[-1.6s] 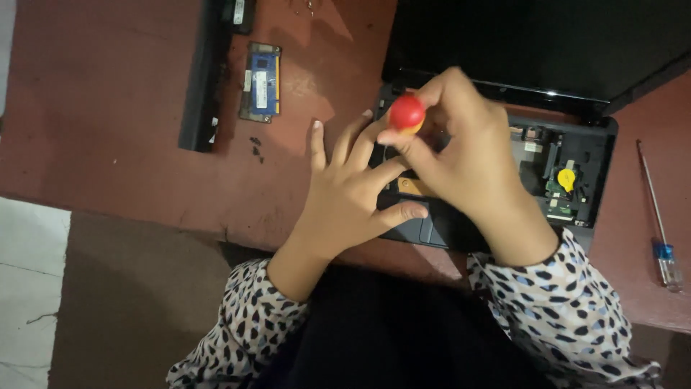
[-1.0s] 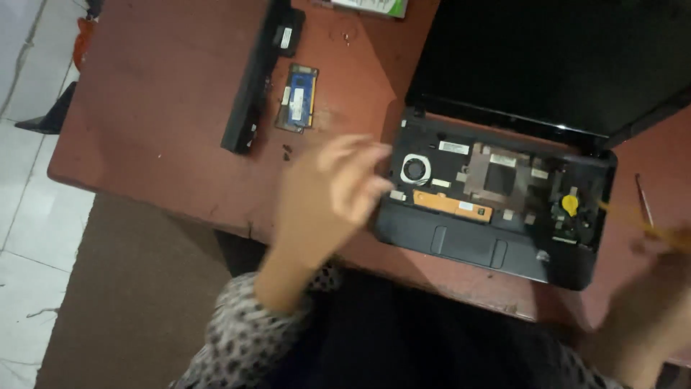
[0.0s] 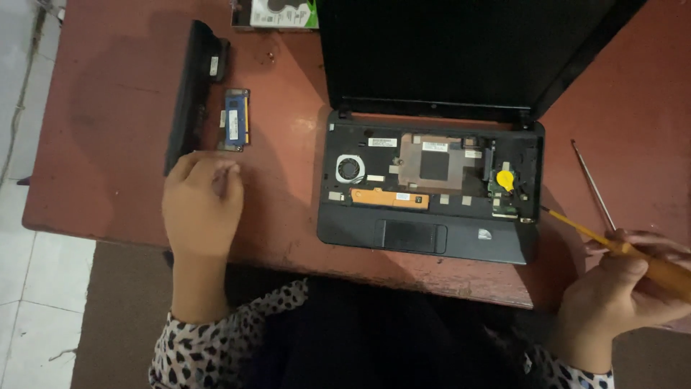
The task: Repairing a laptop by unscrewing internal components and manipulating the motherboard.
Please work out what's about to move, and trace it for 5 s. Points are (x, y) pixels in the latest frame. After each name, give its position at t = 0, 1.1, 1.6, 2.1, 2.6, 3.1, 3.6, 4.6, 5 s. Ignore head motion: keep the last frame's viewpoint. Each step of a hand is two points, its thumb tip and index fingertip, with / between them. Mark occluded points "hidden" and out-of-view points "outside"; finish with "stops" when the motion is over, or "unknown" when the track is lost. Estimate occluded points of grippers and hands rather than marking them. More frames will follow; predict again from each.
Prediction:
yellow screwdriver with red cap: (642, 263) (593, 369) (580, 321) (483, 113) (450, 111) (417, 112) (389, 108) (418, 105) (419, 102)
left hand: (231, 171)/(231, 164) (454, 292)/(422, 273) (450, 273)/(441, 225) (421, 220)/(389, 154) (419, 212)/(389, 155) (418, 215)/(387, 158) (425, 217)/(390, 159) stops
right hand: (636, 258)/(653, 247) (588, 372)/(633, 365) (580, 339)/(614, 302) (437, 125)/(478, 92) (406, 128)/(443, 96) (388, 125)/(393, 109) (369, 130)/(392, 107) (388, 120)/(421, 95) (402, 125)/(414, 86)

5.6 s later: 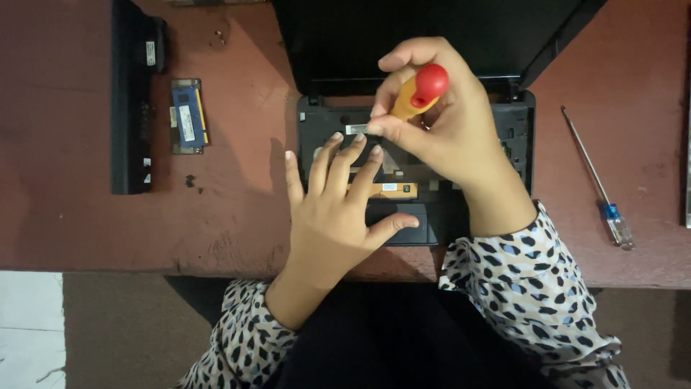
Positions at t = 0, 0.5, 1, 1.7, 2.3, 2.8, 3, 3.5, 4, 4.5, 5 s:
yellow screwdriver with red cap: (413, 98) (408, 103) (394, 95) (401, 94) (412, 80) (399, 94) (402, 109) (389, 115) (411, 97) (386, 98) (388, 99)
left hand: (418, 218)/(376, 157) (418, 218)/(375, 156) (418, 218)/(376, 155) (419, 220)/(376, 155) (421, 223)/(376, 156) (419, 225)/(374, 154) (417, 226)/(373, 154) (419, 221)/(375, 154) (433, 223)/(373, 150) (427, 223)/(377, 149) (419, 223)/(377, 152)
right hand: (368, 127)/(389, 67) (369, 124)/(402, 77) (366, 124)/(392, 84) (370, 129)/(395, 71) (369, 103)/(407, 56) (374, 124)/(407, 72) (360, 126)/(401, 84) (376, 132)/(386, 72) (364, 113)/(402, 71) (373, 124)/(396, 68) (352, 116)/(387, 72)

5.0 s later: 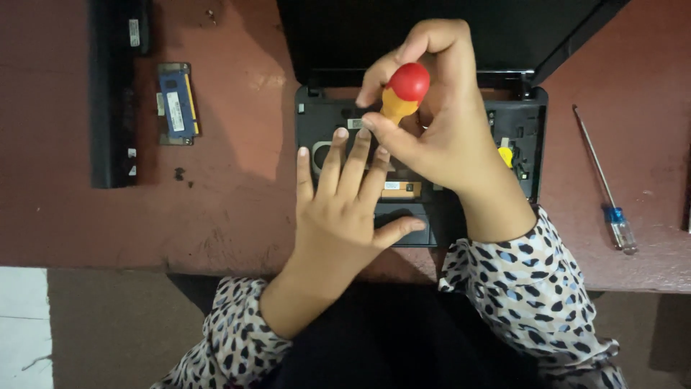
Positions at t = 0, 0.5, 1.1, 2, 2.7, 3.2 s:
yellow screwdriver with red cap: (403, 96) (414, 85) (414, 89) (420, 96) (405, 109) (411, 98)
left hand: (424, 225)/(382, 149) (407, 239)/(383, 165) (407, 242)/(383, 163) (409, 239)/(383, 161) (416, 233)/(384, 164) (415, 231)/(376, 150)
right hand: (362, 113)/(404, 66) (387, 119)/(433, 56) (374, 118)/(417, 53) (382, 118)/(409, 59) (366, 118)/(402, 74) (378, 125)/(414, 74)

